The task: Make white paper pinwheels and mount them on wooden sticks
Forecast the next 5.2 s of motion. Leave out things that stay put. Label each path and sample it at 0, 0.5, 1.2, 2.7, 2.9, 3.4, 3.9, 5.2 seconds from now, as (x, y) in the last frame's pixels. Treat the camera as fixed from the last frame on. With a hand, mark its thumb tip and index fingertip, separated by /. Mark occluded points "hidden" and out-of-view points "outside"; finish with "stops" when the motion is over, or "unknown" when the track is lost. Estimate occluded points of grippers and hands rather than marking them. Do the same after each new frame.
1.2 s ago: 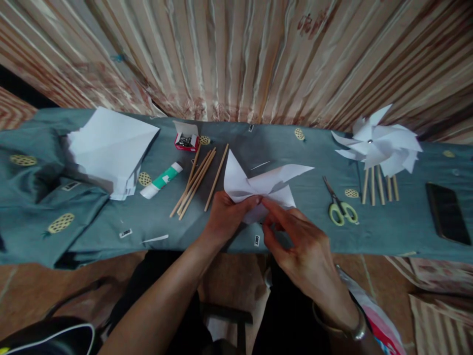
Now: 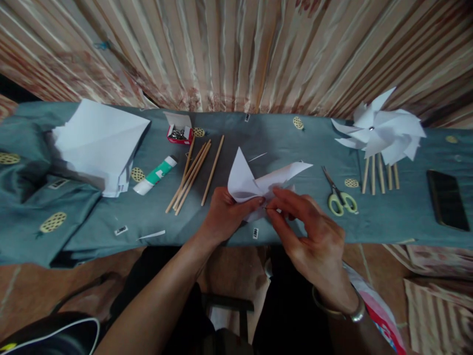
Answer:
white paper pinwheel: (259, 191) (259, 193) (259, 193) (260, 196) (259, 196) (261, 195) (267, 202) (265, 201)
left hand: (267, 201)/(264, 194) (267, 202)/(264, 195) (267, 203)/(264, 196) (270, 210)/(266, 197) (270, 210)/(265, 192) (264, 202)/(257, 190) (271, 210)/(265, 200) (268, 209)/(262, 204)
right hand: (275, 211)/(270, 190) (275, 210)/(272, 192) (274, 209)/(273, 192) (274, 209)/(277, 192) (274, 209)/(278, 192) (292, 197)/(288, 184) (270, 212)/(272, 211) (267, 207)/(270, 204)

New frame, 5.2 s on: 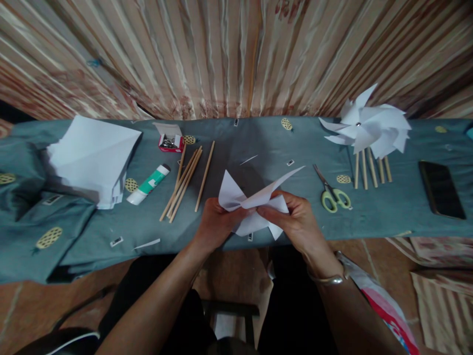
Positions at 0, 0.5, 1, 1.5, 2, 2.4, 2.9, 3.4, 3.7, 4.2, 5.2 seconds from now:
white paper pinwheel: (254, 204) (254, 204) (254, 203) (255, 200) (254, 202) (254, 205) (251, 207) (258, 208) (262, 216) (288, 212) (303, 221)
wooden stick: (205, 177) (205, 177) (205, 177) (205, 177) (205, 177) (205, 177) (205, 177) (205, 177) (208, 169) (253, 185) (266, 206)
left hand: (258, 211)/(252, 206) (256, 209)/(251, 208) (255, 206)/(252, 205) (256, 207)/(254, 202) (259, 212)/(254, 204) (258, 213)/(254, 205) (253, 216)/(250, 211) (216, 183)/(215, 170) (210, 175)/(215, 159) (253, 191)/(251, 187) (264, 212)/(266, 205)
right hand: (256, 210)/(260, 207) (256, 209)/(259, 207) (256, 208)/(258, 204) (257, 208)/(259, 206) (257, 207)/(259, 206) (255, 210)/(258, 208) (250, 214)/(253, 209) (268, 212)/(268, 209) (270, 218)/(266, 215) (301, 214)/(290, 212) (319, 217)/(304, 207)

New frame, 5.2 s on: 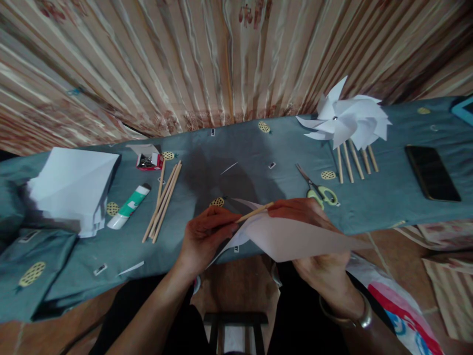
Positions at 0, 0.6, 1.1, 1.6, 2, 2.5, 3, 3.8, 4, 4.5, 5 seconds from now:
white paper pinwheel: (272, 235) (270, 235) (270, 227) (264, 231) (260, 233) (254, 232) (248, 233) (243, 235) (242, 233) (240, 224) (235, 213)
wooden stick: (233, 223) (234, 224) (227, 224) (212, 227) (202, 232) (197, 236) (191, 240) (184, 244) (182, 244) (180, 239) (183, 222)
left hand: (240, 226)/(241, 218) (239, 226)/(241, 219) (233, 227)/(238, 224) (224, 231)/(232, 228) (219, 232)/(231, 230) (218, 233)/(231, 231) (215, 237)/(227, 235) (208, 241)/(223, 239) (205, 242)/(222, 239) (211, 233)/(220, 229) (212, 227)/(213, 220)
right hand: (288, 229)/(272, 219) (281, 229)/(271, 219) (278, 225)/(268, 218) unknown

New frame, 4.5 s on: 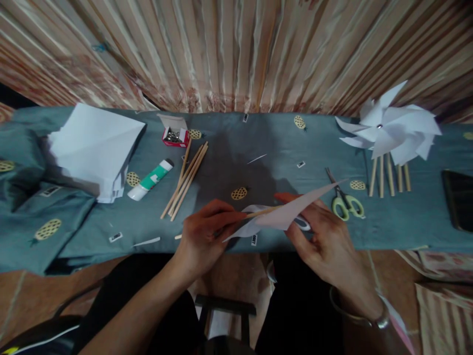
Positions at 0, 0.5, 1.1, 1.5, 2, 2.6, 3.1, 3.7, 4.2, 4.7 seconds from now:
white paper pinwheel: (272, 217) (268, 204) (261, 164) (257, 154) (265, 154) (274, 146) (283, 156) (281, 155) (282, 157) (279, 161)
wooden stick: (232, 221) (237, 203) (236, 206) (236, 208) (244, 209) (254, 200) (259, 206) (258, 204) (257, 213) (255, 213)
silver thumbtack: hidden hidden (261, 164) (257, 154) (265, 152) (274, 146) (283, 156) (280, 154) (280, 157) (279, 160)
left hand: (240, 220)/(250, 218) (241, 215)/(243, 208) (246, 200)/(238, 201) (254, 193)/(243, 193) (260, 196)/(253, 196) (260, 202)/(255, 194) (264, 209)/(259, 202) (263, 208)/(259, 200) (263, 208)/(261, 201) (262, 213)/(257, 205)
right hand: (286, 219)/(275, 203) (295, 212)/(308, 173) (302, 200)/(315, 172) (249, 225)/(244, 222) (240, 226)/(234, 229) (255, 219)/(251, 225) (316, 186)/(304, 180) (308, 195)/(295, 196) (285, 206)/(274, 215) (346, 176)/(343, 169)

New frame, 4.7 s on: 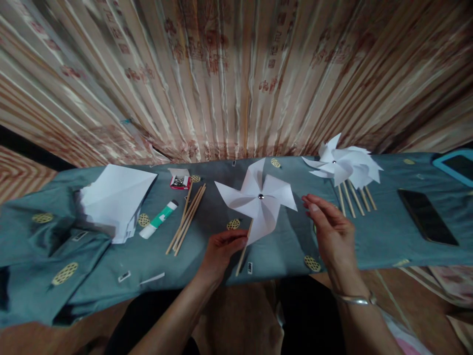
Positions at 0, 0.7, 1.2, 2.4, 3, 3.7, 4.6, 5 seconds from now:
right hand: (309, 204)/(308, 199) (289, 215)/(290, 213) (268, 226)/(269, 230) (301, 207)/(303, 201) (284, 215)/(286, 214) (261, 229)/(263, 236) (302, 215)/(294, 222) (274, 225)/(272, 223)

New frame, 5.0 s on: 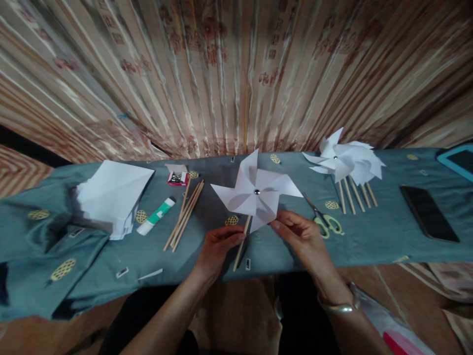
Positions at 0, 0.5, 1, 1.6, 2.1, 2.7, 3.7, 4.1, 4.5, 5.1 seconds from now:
white paper pinwheel: (256, 192) (257, 194) (256, 193) (258, 195) (273, 214) (262, 198) (262, 199) (262, 199) (272, 205) (271, 207)
wooden stick: (244, 235) (245, 235) (243, 242) (244, 233) (248, 242) (241, 241) (246, 238) (245, 238) (248, 245) (250, 247)
silver thumbtack: (256, 191) (257, 193) (256, 192) (258, 194) (277, 217) (262, 198) (262, 198) (262, 198) (274, 205) (274, 206)
left hand: (249, 236)/(245, 231) (249, 237)/(246, 230) (249, 236)/(246, 231) (247, 237)/(243, 231) (247, 246)/(250, 244) (245, 240)/(243, 235) (248, 239)/(248, 235) (249, 241)/(247, 236) (254, 244)/(252, 240) (255, 246)/(253, 243)
right hand: (272, 222)/(270, 220) (264, 225)/(263, 229) (254, 227)/(255, 237) (305, 202)/(284, 204) (294, 221)/(295, 197) (284, 224)/(278, 218) (254, 232)/(254, 241) (286, 215)/(273, 212) (278, 207)/(276, 203) (274, 206)/(277, 203)

